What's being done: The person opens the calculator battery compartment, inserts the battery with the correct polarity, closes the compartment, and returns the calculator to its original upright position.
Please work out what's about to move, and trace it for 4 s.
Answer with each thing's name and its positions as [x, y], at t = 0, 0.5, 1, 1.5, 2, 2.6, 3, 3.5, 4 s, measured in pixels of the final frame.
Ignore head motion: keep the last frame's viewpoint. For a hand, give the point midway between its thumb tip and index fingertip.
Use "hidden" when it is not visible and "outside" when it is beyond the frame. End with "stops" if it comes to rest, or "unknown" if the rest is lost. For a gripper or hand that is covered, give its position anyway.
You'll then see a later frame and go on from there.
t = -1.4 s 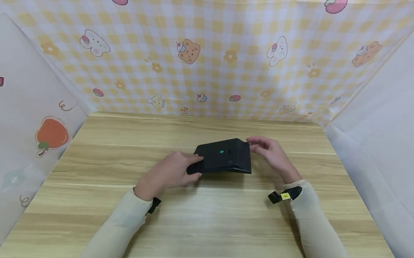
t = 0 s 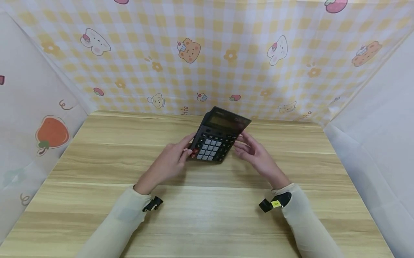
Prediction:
black and gray calculator: [219, 135] [218, 138] [216, 144] [216, 147] [216, 149] [215, 150] [215, 152] [215, 152] hidden
left hand: [192, 142] [191, 142] [191, 149] [192, 153] stops
right hand: [238, 140] [236, 141] [237, 144] [236, 146] [236, 148] [236, 149] [234, 150] [233, 151] unknown

